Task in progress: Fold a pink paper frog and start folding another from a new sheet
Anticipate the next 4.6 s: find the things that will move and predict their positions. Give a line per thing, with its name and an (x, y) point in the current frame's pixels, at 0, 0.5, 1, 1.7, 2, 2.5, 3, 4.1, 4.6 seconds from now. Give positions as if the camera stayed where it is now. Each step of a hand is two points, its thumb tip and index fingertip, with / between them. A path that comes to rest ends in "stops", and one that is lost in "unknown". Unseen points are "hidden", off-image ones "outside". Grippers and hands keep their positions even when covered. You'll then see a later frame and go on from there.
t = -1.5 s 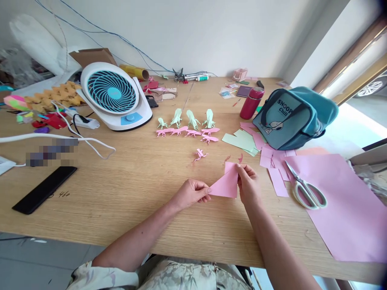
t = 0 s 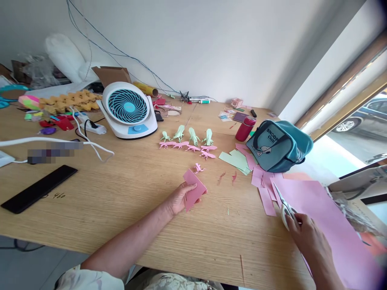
folded pink paper triangle: (194, 190) (196, 168) (194, 167) (195, 168) (197, 167) (197, 168) (196, 167) (200, 172) (200, 174)
white-handled scissors: (287, 207) (231, 183) (212, 193) (212, 194) (215, 192) stops
left hand: (198, 184)/(199, 182) (198, 163)/(201, 162) (195, 160)/(200, 160) (198, 160)/(201, 162) (204, 166)/(204, 168) (205, 169)/(204, 171) (204, 170)/(203, 171) (208, 175)/(206, 175) (201, 165)/(202, 168)
right hand: (285, 212)/(291, 215) (229, 184)/(221, 188) (215, 194)/(203, 204) (213, 195)/(201, 205) (215, 193)/(203, 201) (215, 192)/(205, 201) (216, 191)/(209, 203) stops

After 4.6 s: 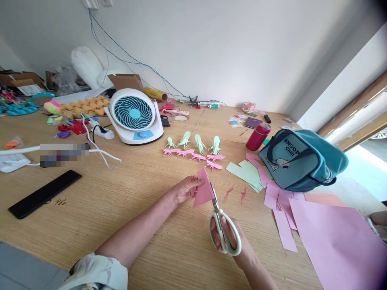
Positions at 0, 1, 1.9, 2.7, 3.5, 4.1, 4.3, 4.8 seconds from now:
folded pink paper triangle: (203, 191) (203, 195) (203, 200) (205, 202) (205, 204) (205, 208) stops
left hand: (205, 181)/(206, 183) (204, 182)/(205, 183) (205, 185)/(205, 186) (205, 185)/(205, 186) (206, 186)/(204, 189) (207, 189)/(203, 191) stops

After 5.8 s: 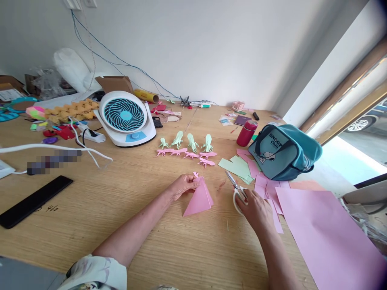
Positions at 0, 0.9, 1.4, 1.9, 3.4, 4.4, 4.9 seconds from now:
pink paper strip: (209, 196) (231, 185) (250, 172) stops
left hand: (203, 185)/(199, 185) (203, 191)/(202, 183) (198, 184)/(195, 177) (203, 193)/(202, 187) (207, 196)/(203, 196) (206, 198)/(203, 203) (206, 196)/(206, 204)
right hand: (237, 196)/(243, 199) (237, 192)/(236, 197) (235, 191)/(234, 185) (207, 202)/(209, 206) (217, 198)/(218, 207) (211, 202)/(211, 210) (207, 205)/(210, 210)

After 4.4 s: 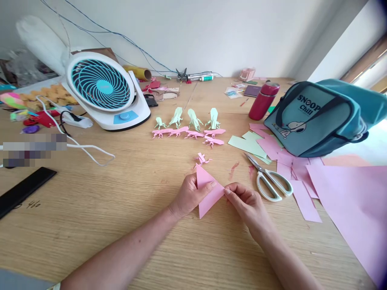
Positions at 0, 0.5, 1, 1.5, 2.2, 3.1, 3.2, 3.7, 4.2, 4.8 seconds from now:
folded pink paper triangle: (208, 192) (209, 192) (217, 189) (220, 185) (219, 183) (218, 189) (218, 190) (211, 180) (203, 187) (183, 176)
white-handled scissors: (268, 178) (268, 178) (268, 178) (268, 178) (268, 178) (268, 178) (268, 178) (268, 178) (264, 176) (217, 219)
left hand: (217, 184)/(212, 190) (217, 181)/(216, 190) (208, 175)/(223, 176) (211, 177)/(223, 184) (212, 176)/(217, 182) (217, 196)/(231, 193) (218, 197)/(232, 194) (212, 180)/(214, 181) (212, 178)/(211, 176) (198, 169)/(197, 169)
right hand: (224, 188)/(224, 197) (220, 193)/(222, 198) (222, 192)/(221, 197) (214, 201)/(223, 208) (215, 202)/(217, 207) (227, 192)/(226, 200) (227, 192)/(228, 201) (254, 179)/(252, 178) (264, 179)/(268, 180) (224, 215)/(216, 224)

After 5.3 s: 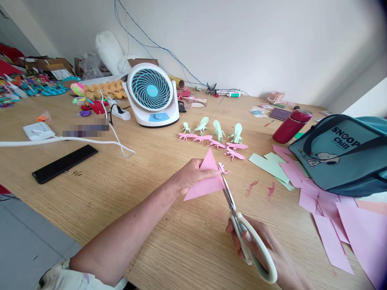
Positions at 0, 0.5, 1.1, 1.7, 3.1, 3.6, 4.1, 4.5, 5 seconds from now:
folded pink paper triangle: (206, 179) (206, 179) (206, 179) (206, 179) (210, 184) (213, 187) (212, 187) (213, 186) (215, 185)
white-handled scissors: (240, 226) (240, 225) (240, 223) (238, 221) (240, 220) (241, 220) (240, 218) (240, 217) (279, 196)
left hand: (224, 174)/(223, 171) (224, 174)/(222, 172) (223, 174)/(224, 171) (223, 173)/(221, 172) (228, 178)/(227, 174) (229, 182)/(226, 178) (229, 181)/(227, 177) (230, 181)/(226, 179) (231, 181)/(228, 176)
right hand: (238, 229)/(229, 241) (238, 228)/(229, 239) (237, 228)/(229, 239) (237, 226)/(229, 238) (236, 224)/(229, 237) (237, 223)/(233, 240) (237, 223)/(234, 238) (235, 220)/(230, 234) (273, 203)/(281, 210)

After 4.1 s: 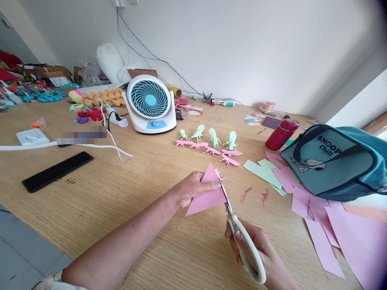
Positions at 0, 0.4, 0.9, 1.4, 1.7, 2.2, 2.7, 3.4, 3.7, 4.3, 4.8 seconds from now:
folded pink paper triangle: (208, 193) (208, 193) (211, 192) (214, 197) (223, 212) (223, 219) (222, 221) (239, 200) (233, 206) (218, 226) (217, 215)
white-handled scissors: (235, 224) (234, 222) (272, 201) (287, 210) (295, 216) stops
left hand: (223, 187)/(223, 184) (224, 187)/(221, 185) (225, 187)/(223, 182) (230, 194)/(220, 193) (243, 210)/(232, 211) (228, 183)/(223, 191) (229, 187)/(222, 193) (235, 196)/(234, 197) (228, 204)/(226, 202) (208, 205)/(212, 221) (205, 212)/(208, 214)
right hand: (231, 229)/(229, 245) (230, 226)/(226, 241) (267, 209)/(275, 216) (285, 209)/(289, 213) (235, 216)/(239, 228) (232, 219)/(243, 237) (231, 220)/(242, 237) (245, 213)/(245, 216) (265, 211)/(258, 204) (252, 244)/(247, 223) outside

